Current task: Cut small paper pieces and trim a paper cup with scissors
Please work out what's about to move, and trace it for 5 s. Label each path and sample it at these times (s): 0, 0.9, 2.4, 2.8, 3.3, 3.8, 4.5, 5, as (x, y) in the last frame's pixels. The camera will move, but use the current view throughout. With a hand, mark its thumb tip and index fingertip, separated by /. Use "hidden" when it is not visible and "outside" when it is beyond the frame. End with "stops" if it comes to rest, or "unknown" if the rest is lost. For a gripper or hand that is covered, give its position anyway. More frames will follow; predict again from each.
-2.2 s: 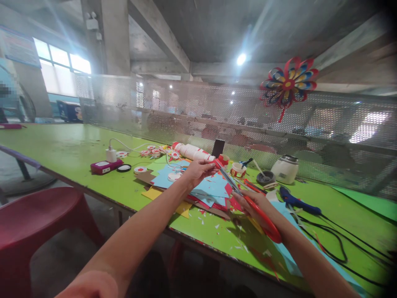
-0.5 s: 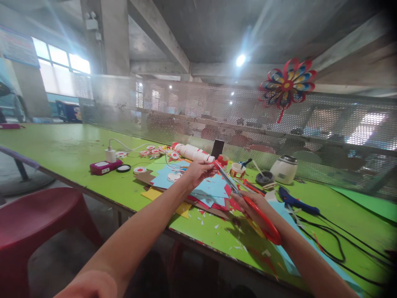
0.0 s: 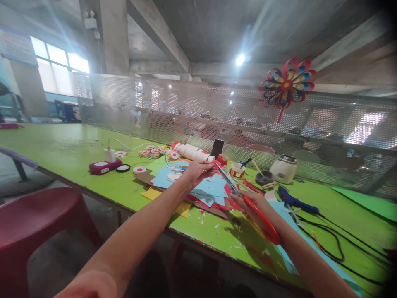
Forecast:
scissors with red and yellow handles: (239, 195) (240, 196) (248, 184) (248, 186) (250, 186) (256, 185) (244, 187) (239, 196)
small red and white paper piece: (215, 166) (216, 167) (234, 187) (231, 190) (232, 194) (234, 192) (221, 161) (216, 163)
left hand: (214, 166)/(214, 166) (213, 167)/(215, 167) (231, 187)/(233, 190) (228, 178)/(230, 189) (232, 193)/(231, 195) (234, 193)/(234, 193) (218, 165)/(217, 166) (216, 163)/(213, 164)
right hand: (230, 196)/(231, 201) (230, 197)/(232, 204) (237, 190)/(238, 181) (239, 194)/(236, 184) (240, 192)/(238, 184) (243, 189)/(242, 181) (238, 188)/(234, 193) (233, 196)/(228, 203)

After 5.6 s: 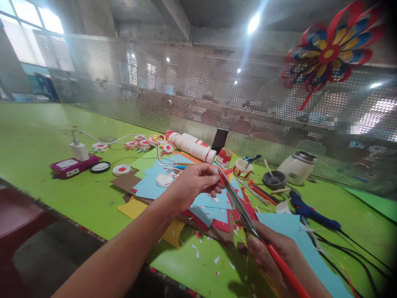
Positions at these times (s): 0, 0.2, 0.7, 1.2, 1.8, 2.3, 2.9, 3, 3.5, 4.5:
scissors with red and yellow handles: (254, 232) (255, 232) (252, 232) (251, 232) (255, 221) (255, 225) (265, 221) (265, 222) (268, 219) (278, 218)
small red and white paper piece: (222, 178) (222, 177) (221, 178) (220, 179) (222, 182) (225, 187) (242, 209) (246, 211) (249, 213) (248, 218)
left hand: (223, 179)/(219, 180) (222, 179)/(219, 181) (222, 179)/(219, 181) (220, 180)/(218, 181) (223, 181)/(219, 182) (224, 183)/(220, 185) (242, 209)/(236, 202) (243, 210)/(241, 200) (241, 202)/(234, 201) (238, 194)/(245, 212)
right hand: (245, 234)/(231, 229) (245, 235)/(229, 228) (243, 232)/(234, 224) (241, 231)/(232, 225) (244, 222)/(237, 221) (245, 225)/(239, 231) (251, 228)/(248, 226) (251, 228)/(250, 230) (253, 220)/(251, 219) (257, 222)/(257, 205)

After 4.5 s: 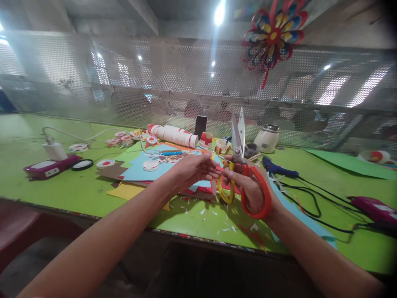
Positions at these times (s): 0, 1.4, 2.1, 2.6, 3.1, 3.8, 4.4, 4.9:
scissors with red and yellow handles: (240, 164) (229, 168) (222, 178) (223, 180) (232, 166) (242, 166) (245, 161) (249, 156)
small red and white paper piece: (220, 171) (208, 157) (185, 138) (187, 139) (211, 156) (225, 172) (228, 169) (230, 165)
left hand: (212, 156)/(218, 167) (210, 156)/(209, 157) (186, 136)/(187, 136) (189, 137)/(189, 137) (213, 157)/(210, 159) (227, 171)/(225, 176) (224, 174)/(232, 170) (228, 170)/(235, 174)
right hand: (226, 171)/(226, 160) (223, 168)/(221, 176) (213, 180)/(213, 184) (213, 181)/(211, 184) (220, 174)/(220, 168) (228, 172)/(227, 163) (230, 168)/(227, 160) (235, 164)/(228, 160)

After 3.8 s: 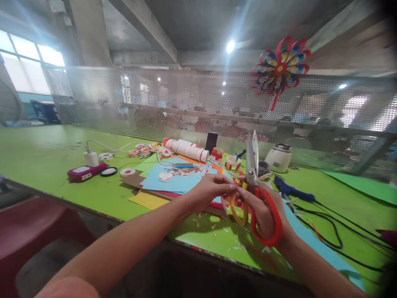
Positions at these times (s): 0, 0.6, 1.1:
scissors with red and yellow handles: (252, 184) (255, 180) (259, 175)
small red and white paper piece: (236, 189) (239, 186) (242, 182)
left hand: (238, 188)/(236, 192) (236, 190)/(243, 187) (240, 187)/(246, 191)
right hand: (239, 188)/(239, 180) (241, 185)/(238, 177) (246, 181)/(239, 178)

